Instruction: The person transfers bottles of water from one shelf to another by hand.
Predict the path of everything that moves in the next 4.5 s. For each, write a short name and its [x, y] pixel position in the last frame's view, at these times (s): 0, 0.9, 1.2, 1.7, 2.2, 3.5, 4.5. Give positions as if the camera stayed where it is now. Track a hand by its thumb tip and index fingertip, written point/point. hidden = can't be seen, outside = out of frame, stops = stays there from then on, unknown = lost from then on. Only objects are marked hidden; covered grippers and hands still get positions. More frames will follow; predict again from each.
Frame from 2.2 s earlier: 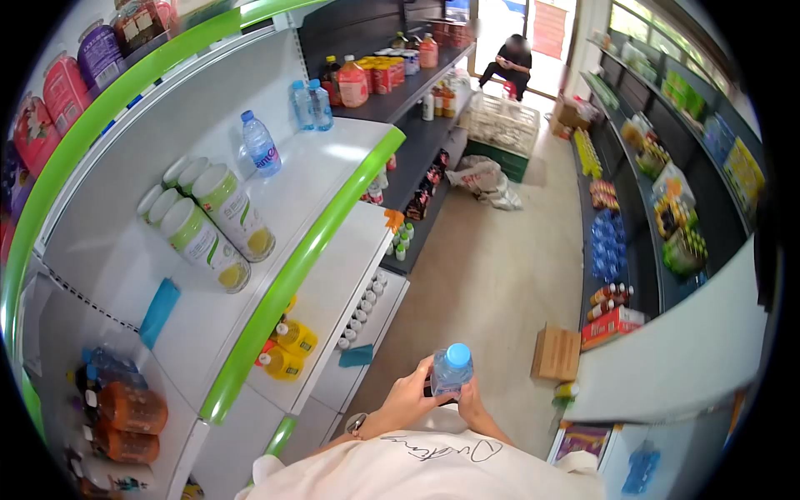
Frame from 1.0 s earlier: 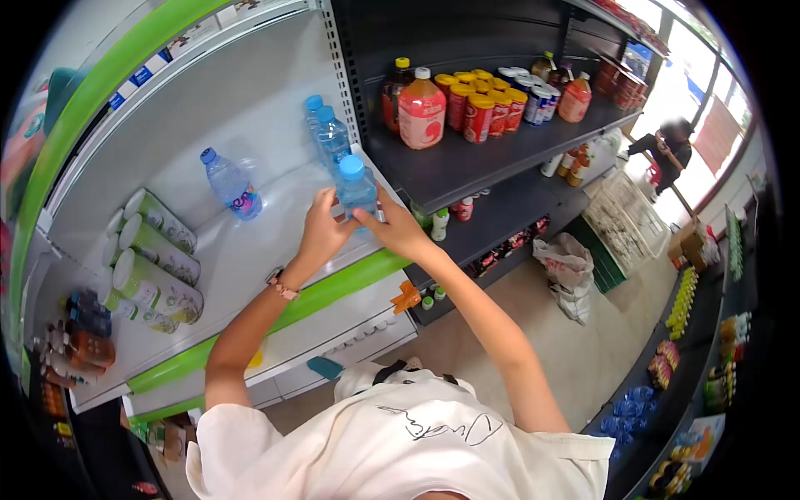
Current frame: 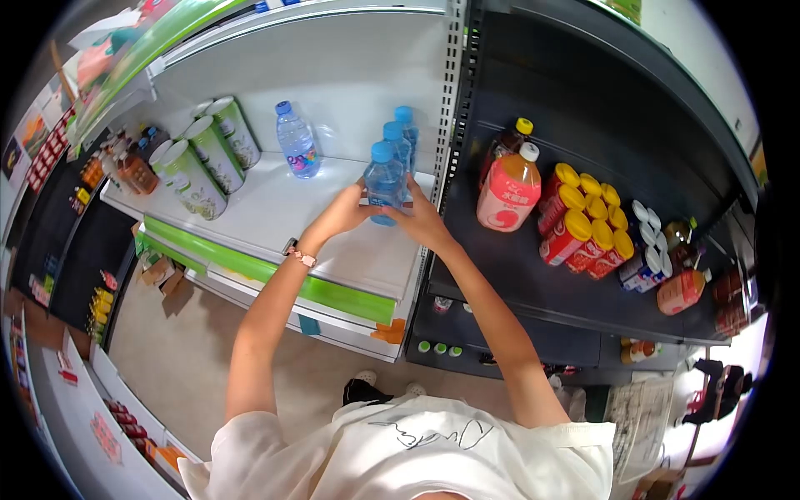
small blue-capped water bottle: [384, 184] [419, 208] stops
left hand: [382, 208]/[382, 176] [206, 402]/[198, 395] [164, 403]/[159, 401] [119, 368]/[118, 369] [103, 359]/[105, 358] [53, 318]/[53, 314] [27, 276]/[27, 272]
right hand: [382, 207]/[411, 171] [192, 352]/[185, 336] [132, 393]/[129, 386] [141, 357]/[146, 347] [94, 341]/[101, 336] [17, 267]/[15, 260] [9, 258]/[9, 258]

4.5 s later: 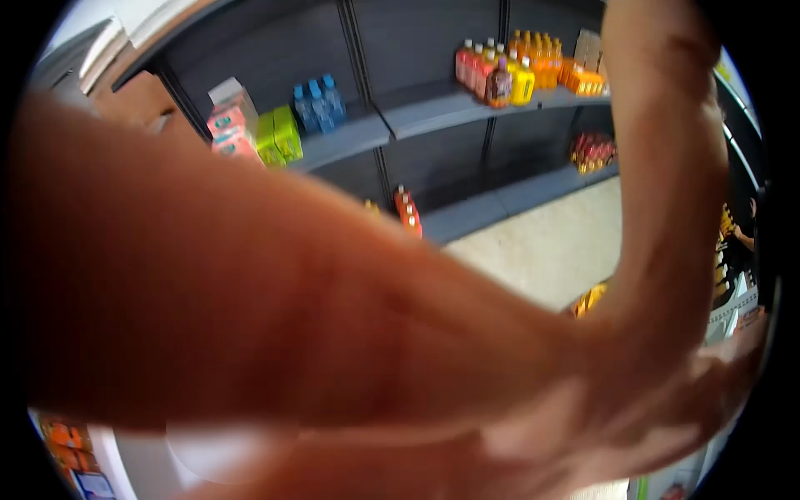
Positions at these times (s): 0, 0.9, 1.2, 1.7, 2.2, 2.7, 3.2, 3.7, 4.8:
small blue-capped water bottle: [321, 109] [321, 109] [311, 120] [315, 122] [397, 197] [356, 374] [423, 483] outside hidden
left hand: [340, 280]/[346, 260] [345, 169]/[340, 150] [323, 118]/[305, 115] [333, 110]/[320, 109] [398, 195]/[415, 183] [330, 372]/[366, 380] [405, 490]/[434, 492] outside unknown
right hand: [534, 441]/[424, 308] [338, 91]/[336, 91] [331, 125]/[338, 122] [336, 122]/[339, 115] [371, 192]/[401, 192] [345, 349]/[362, 381] [421, 460]/[429, 483] outside unknown

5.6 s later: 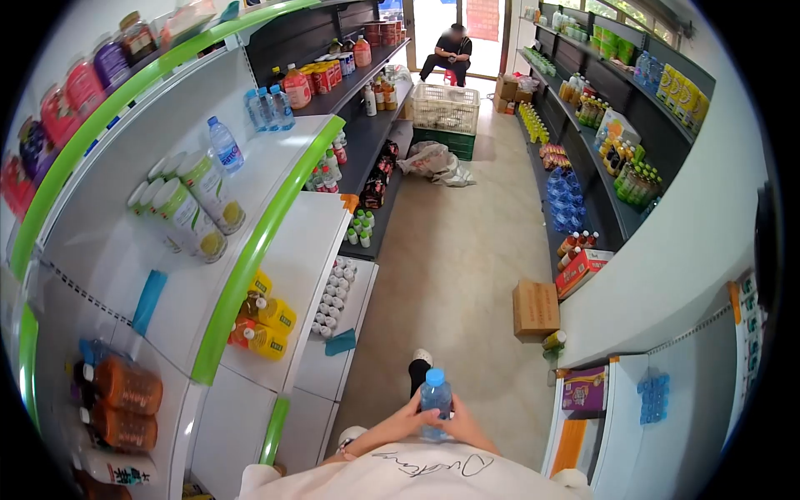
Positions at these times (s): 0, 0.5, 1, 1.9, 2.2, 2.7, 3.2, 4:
small blue-capped water bottle: [435, 400] [434, 207] [381, 140] [301, 81] [299, 77] [305, 79] [305, 79] hidden
left hand: [438, 410]/[436, 381] [429, 201]/[421, 193] [369, 127]/[367, 134] [297, 73]/[287, 83] [297, 73]/[287, 83] [315, 79]/[296, 74] [398, 161]/[356, 155] [604, 269]/[704, 293]
right hand: [425, 416]/[436, 391] [426, 220]/[433, 205] [375, 149]/[382, 138] [307, 91]/[298, 83] [306, 89]/[296, 71] [323, 69]/[315, 55] [352, 143]/[327, 141] [486, 41]/[524, 35]

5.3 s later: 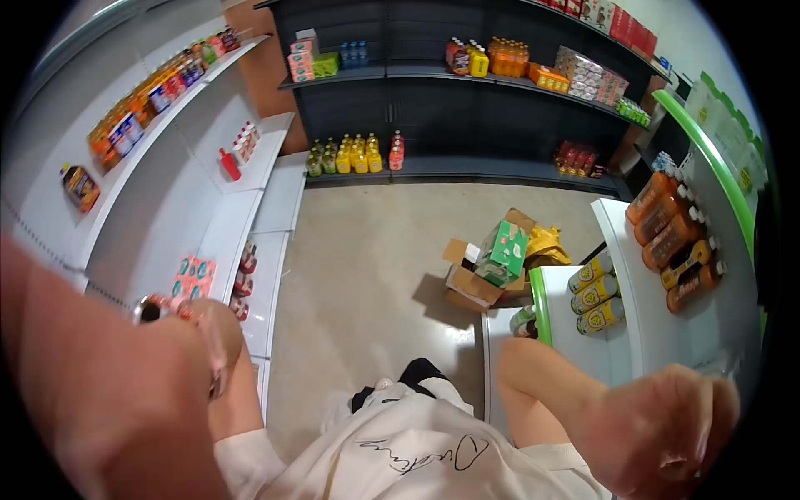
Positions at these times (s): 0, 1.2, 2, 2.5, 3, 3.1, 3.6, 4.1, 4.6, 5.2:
small blue-capped water bottle: [345, 56] [345, 56] [345, 56] [345, 56] [345, 56] [345, 56] [335, 59] [329, 84] [311, 109] [279, 155]

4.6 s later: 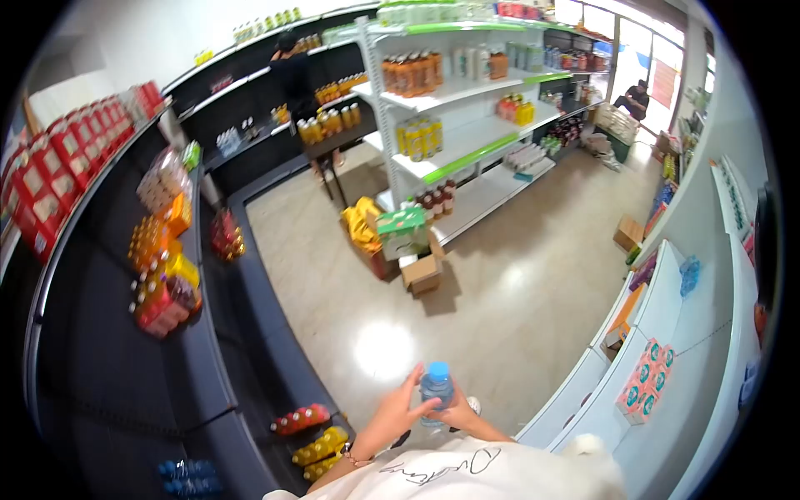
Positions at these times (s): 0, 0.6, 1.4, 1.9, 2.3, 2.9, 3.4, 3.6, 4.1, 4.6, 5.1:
small blue-capped water bottle: [435, 391] [551, 304] [555, 197] [552, 166] [572, 138] [572, 116] [564, 96] [562, 94] [571, 81] [566, 70] [556, 55]
left hand: [435, 399]/[419, 366] [576, 302]/[564, 277] [562, 184]/[557, 167] [559, 151]/[557, 140] [575, 126]/[575, 120] [574, 110]/[573, 105] [566, 92]/[564, 89] [567, 88]/[564, 86] [575, 79]/[572, 77] [570, 70]/[564, 65] [560, 55]/[555, 50]
right hand: [421, 411]/[428, 378] [572, 279]/[569, 268] [561, 155]/[562, 155] [556, 132]/[558, 132] [573, 112]/[574, 113] [571, 94]/[572, 96] [565, 82]/[568, 84] [567, 84]/[569, 87] [576, 76]/[576, 77] [574, 68]/[571, 67] [564, 57]/[560, 54]

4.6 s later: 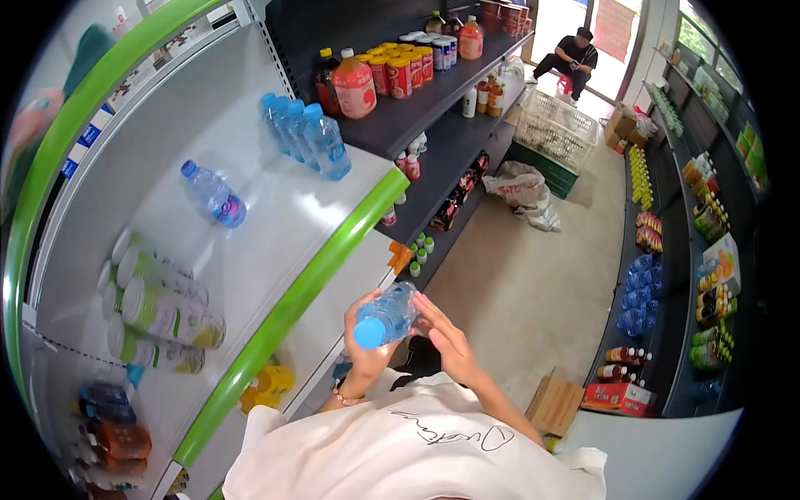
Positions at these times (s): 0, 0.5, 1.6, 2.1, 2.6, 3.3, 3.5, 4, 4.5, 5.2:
small blue-capped water bottle: [386, 316] [349, 155] [397, 131] [397, 131] hidden hidden hidden hidden hidden hidden
left hand: [409, 330]/[371, 296] [373, 158]/[336, 141] [413, 165]/[367, 172] [509, 441]/[489, 454] outside outside outside unknown
right hand: [428, 334]/[416, 302] [399, 163]/[372, 144] [425, 152]/[405, 138] [449, 429]/[452, 437] outside outside outside unknown

